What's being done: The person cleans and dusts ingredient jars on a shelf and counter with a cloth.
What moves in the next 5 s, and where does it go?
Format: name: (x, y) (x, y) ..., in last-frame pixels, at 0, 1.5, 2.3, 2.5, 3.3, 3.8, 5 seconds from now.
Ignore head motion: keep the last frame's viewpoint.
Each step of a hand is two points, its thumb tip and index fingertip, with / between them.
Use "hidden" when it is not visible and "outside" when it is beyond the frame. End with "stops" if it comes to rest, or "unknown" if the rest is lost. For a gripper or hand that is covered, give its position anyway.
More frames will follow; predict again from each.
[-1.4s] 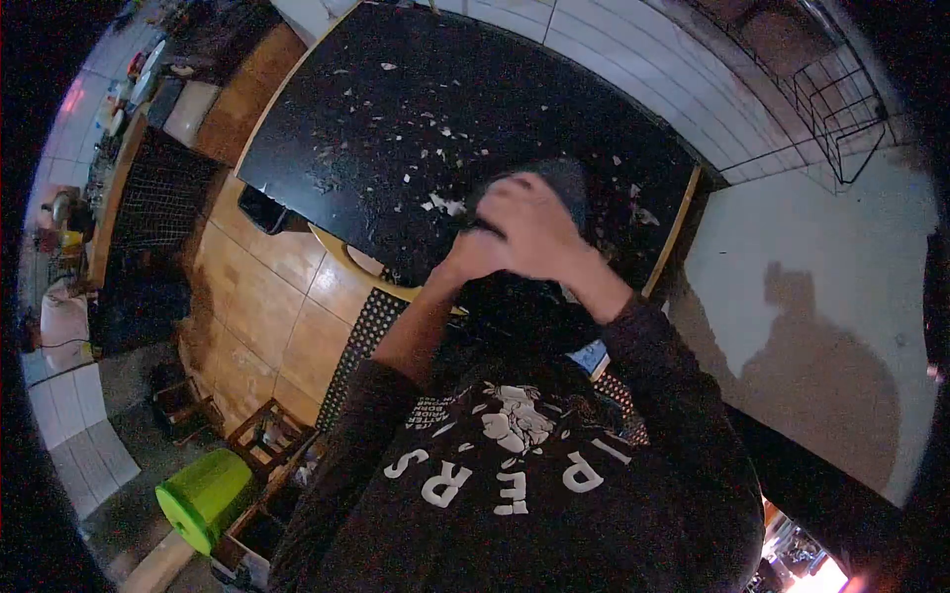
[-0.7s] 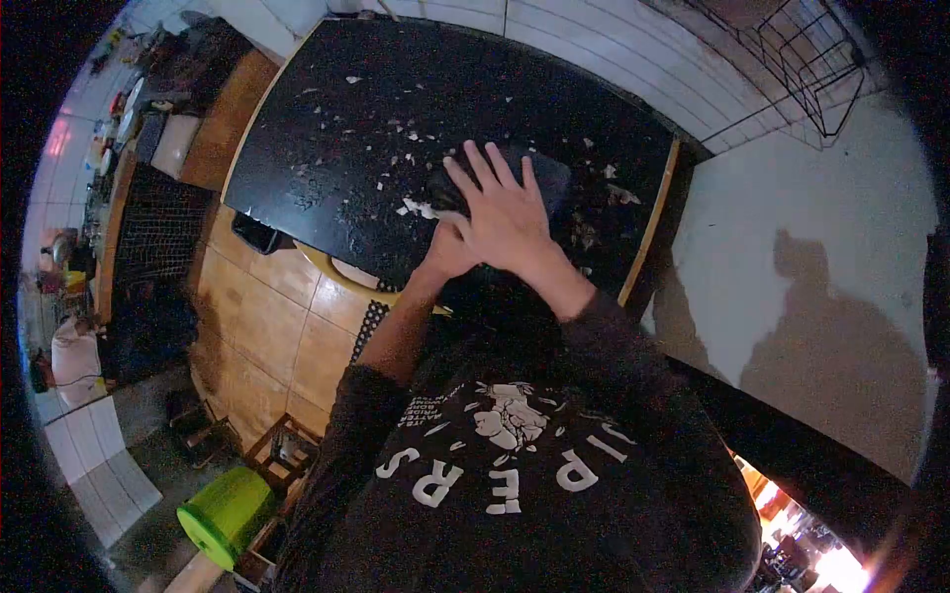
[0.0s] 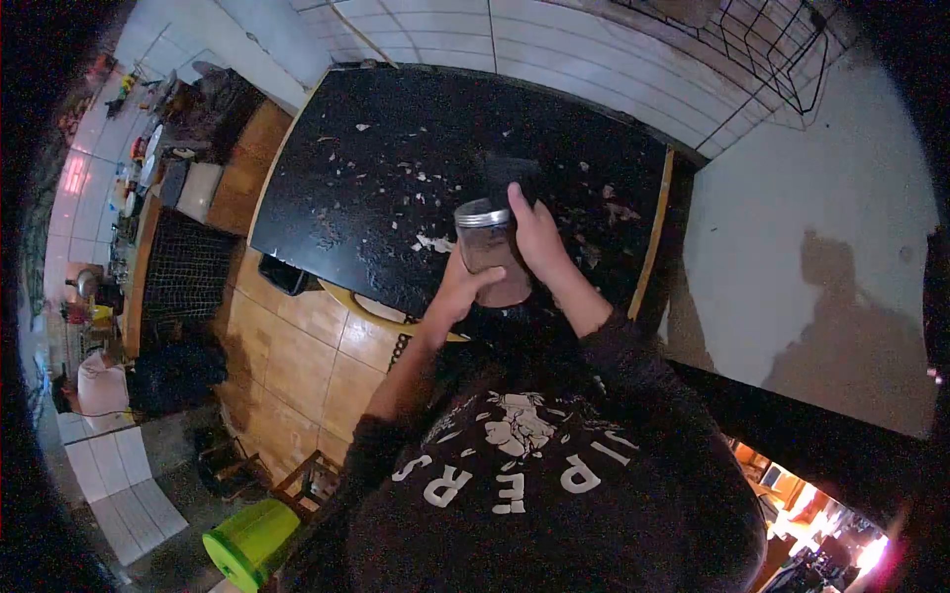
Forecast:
clear jar of brown powder with silver lid: (491, 255) (459, 291) (456, 306) (466, 309) (408, 294) (419, 264) (453, 299)
dark gray cloth: (512, 185) (545, 229) (395, 198) (402, 217) (474, 228) (478, 195) (454, 145)
left hand: (502, 270)/(487, 231) (435, 298)/(456, 244) (459, 322)/(440, 250) (473, 330)/(446, 252) (334, 312)/(398, 248) (342, 268)/(412, 207) (368, 310)/(433, 223)
right hand: (500, 207)/(515, 188) (520, 306)/(523, 217) (388, 230)/(428, 206) (402, 235)/(444, 208) (443, 305)/(439, 224) (454, 261)/(451, 188) (515, 175)/(464, 156)

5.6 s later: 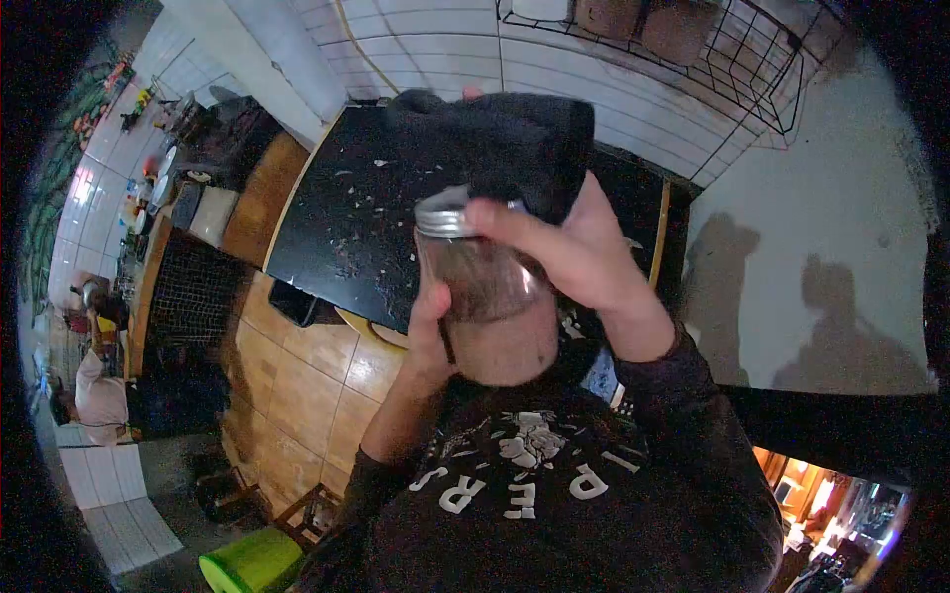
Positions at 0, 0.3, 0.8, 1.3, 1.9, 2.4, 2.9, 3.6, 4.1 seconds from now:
clear jar of brown powder with silver lid: (490, 292) (423, 214) (432, 202) (451, 248) (446, 236) (450, 304) (471, 284) (431, 301) (419, 235)
dark gray cloth: (505, 145) (468, 274) (481, 260) (524, 220) (507, 256) (422, 218) (467, 169) (469, 264) (450, 292)
left hand: (444, 291)/(463, 227) (400, 241)/(390, 200) (408, 227)/(388, 192) (407, 251)/(394, 205) (467, 245)/(388, 220) (397, 267)/(402, 233) (390, 268)/(425, 232) (362, 299)/(415, 237) (356, 247)/(402, 211)
right hand: (472, 220)/(462, 138) (468, 333)/(445, 250) (473, 338)/(442, 262) (502, 252)/(505, 214) (481, 269)/(504, 236) (419, 277)/(411, 217) (445, 256)/(431, 188) (488, 311)/(459, 225) (442, 390)/(396, 322)

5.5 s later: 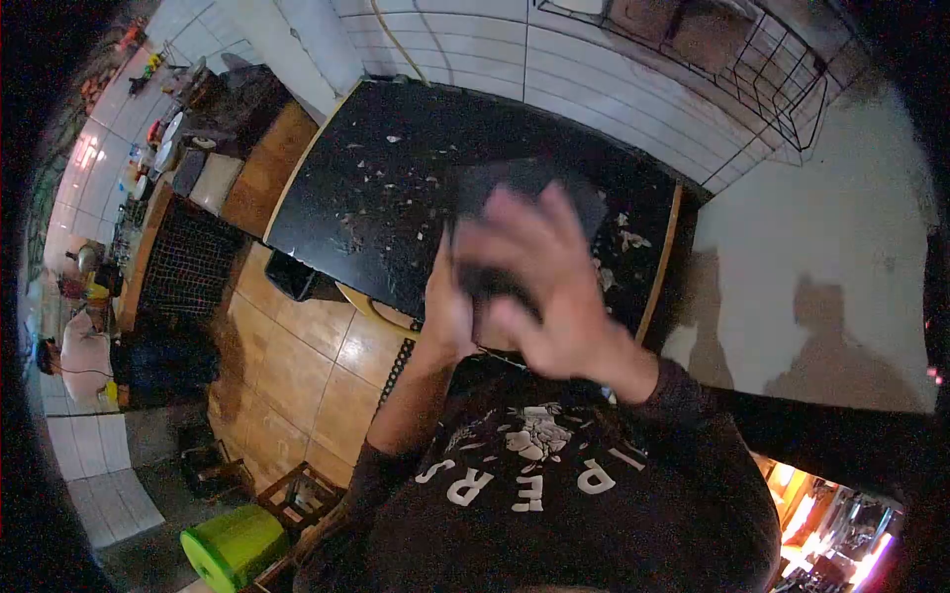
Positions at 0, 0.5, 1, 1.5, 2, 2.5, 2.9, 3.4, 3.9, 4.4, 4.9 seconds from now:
clear jar of brown powder with silver lid: (490, 319) (497, 275) (484, 265) (439, 192) (485, 292) (486, 275) (492, 318) (499, 367) (467, 269) (494, 283) (494, 294)
dark gray cloth: (520, 200) (529, 189) (562, 220) (475, 243) (462, 189) (527, 189) (478, 233) (489, 287) (485, 195) (533, 196) (493, 236)
left hand: (450, 226)/(490, 203) (445, 230)/(473, 195) (411, 236)/(482, 215) (379, 230)/(442, 196) (434, 237)/(465, 211) (417, 248)/(459, 212) (493, 283)/(471, 237) (500, 314)/(490, 259) (494, 273)/(433, 224) (437, 264)/(485, 247) (421, 231)/(458, 215)
right hand: (496, 309)/(486, 245) (527, 241)/(519, 173) (565, 254)/(533, 199) (469, 343)/(424, 277) (458, 255)/(451, 172) (530, 225)/(506, 191) (464, 298)/(445, 220) (512, 340)/(462, 266) (465, 221)/(509, 220) (519, 216)/(522, 201) (493, 320)/(446, 267)

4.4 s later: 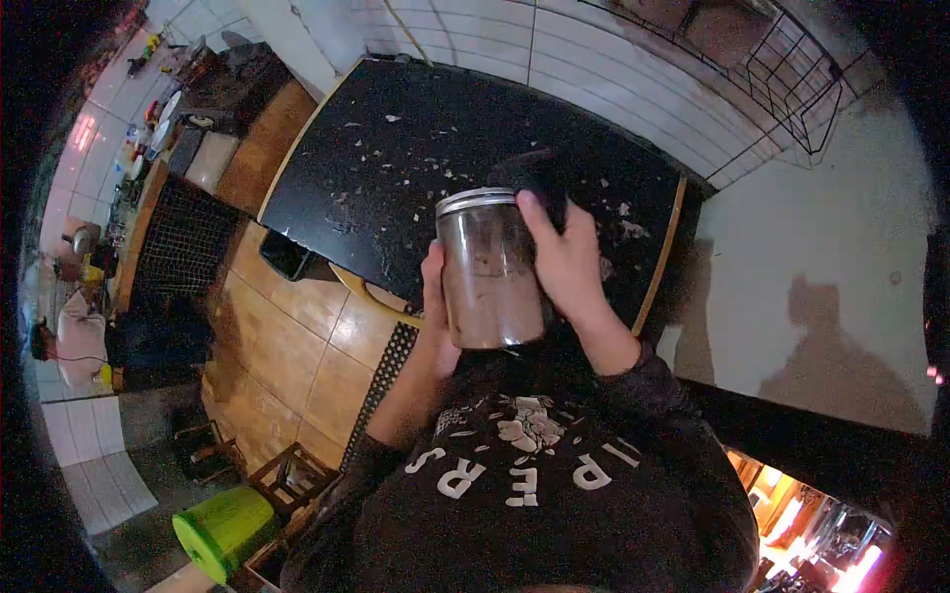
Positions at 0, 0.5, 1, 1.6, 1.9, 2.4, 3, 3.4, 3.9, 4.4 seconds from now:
clear jar of brown powder with silver lid: (490, 270) (490, 281) (489, 296) (447, 213) (459, 264) (408, 210) (408, 208) (376, 180) (399, 167) (477, 201)
dark gray cloth: (534, 181) (491, 221) (472, 187) (484, 265) (451, 141) (469, 179) (493, 270) (493, 241) (489, 188) (594, 122)
left hand: (431, 248)/(482, 231) (416, 214)/(455, 197) (435, 235)/(450, 199) (443, 221)/(423, 183) (421, 252)/(412, 198) (358, 238)/(359, 193) (328, 225)/(368, 171) (302, 188)/(346, 140) (360, 180)/(425, 144) (379, 198)/(447, 140)
right hand: (519, 201)/(523, 185) (488, 308)/(440, 252) (472, 273)/(452, 220) (456, 328)/(457, 261) (467, 130)/(457, 155) (497, 184)/(442, 182) (523, 183)/(469, 187) (556, 206)/(511, 196) (488, 260)/(495, 187) (612, 168)/(565, 149)

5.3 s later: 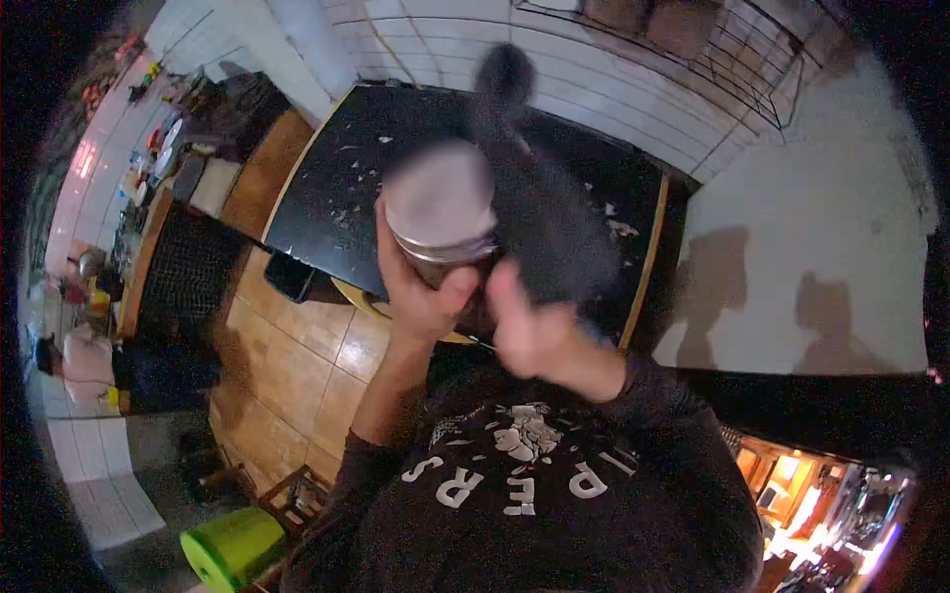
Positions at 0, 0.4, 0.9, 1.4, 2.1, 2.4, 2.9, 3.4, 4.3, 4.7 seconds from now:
clear jar of brown powder with silver lid: (445, 230) (417, 335) (329, 321) (322, 288) (324, 255) (330, 258) (332, 254) (341, 274) (363, 294) (457, 217)
dark gray cloth: (546, 200) (391, 252) (362, 252) (331, 272) (470, 324) (507, 240) (363, 267) (346, 215) (437, 245) (402, 261)
left hand: (470, 269)/(410, 185) (412, 312)/(406, 230) (331, 331)/(377, 276) (340, 235)/(381, 243) (307, 214)/(375, 235) (309, 214)/(378, 235) (320, 222)/(381, 226) (310, 213)/(394, 196) (335, 250)/(414, 221) (384, 167)/(442, 169)
right hand: (485, 254)/(493, 201) (384, 306)/(379, 211) (344, 303)/(351, 260) (339, 304)/(331, 270) (501, 316)/(445, 330) (510, 241)/(521, 232) (355, 305)/(352, 263) (330, 238)/(351, 217) (417, 259)/(439, 218) (350, 307)/(363, 232)

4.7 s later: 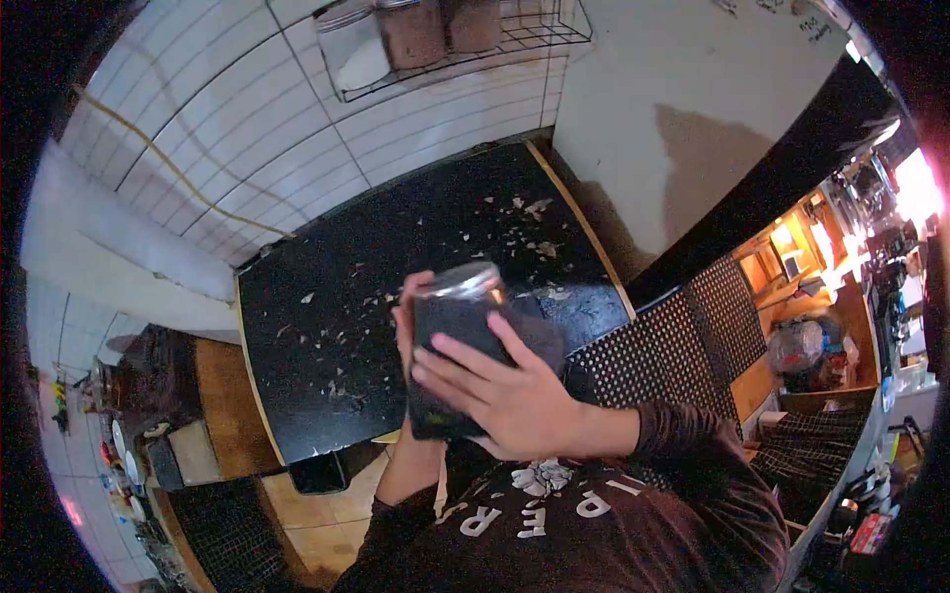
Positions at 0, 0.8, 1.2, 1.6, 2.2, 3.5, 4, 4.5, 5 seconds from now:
clear jar of brown powder with silver lid: (460, 296) (628, 122) (592, 21) outside outside outside stops
dark gray cloth: (475, 356) (609, 276) (587, 297) (571, 315) (577, 310) (568, 290) (543, 308) (529, 340) (543, 302)
left hand: (385, 304)/(424, 270) (627, 90)/(574, 66) (616, 11)/outside outside (553, 2)/outside (860, 338)/(835, 379) (789, 449)/(785, 455) (561, 52)/(578, 67) unknown
right hand: (466, 426)/(428, 363) (619, 283)/(617, 288) (600, 292)/(606, 301) (595, 312)/(578, 303) (597, 291)/(583, 273) (582, 261)/(580, 261) (554, 297)/(557, 313) (552, 321)/(534, 325) (585, 259)/(554, 252)

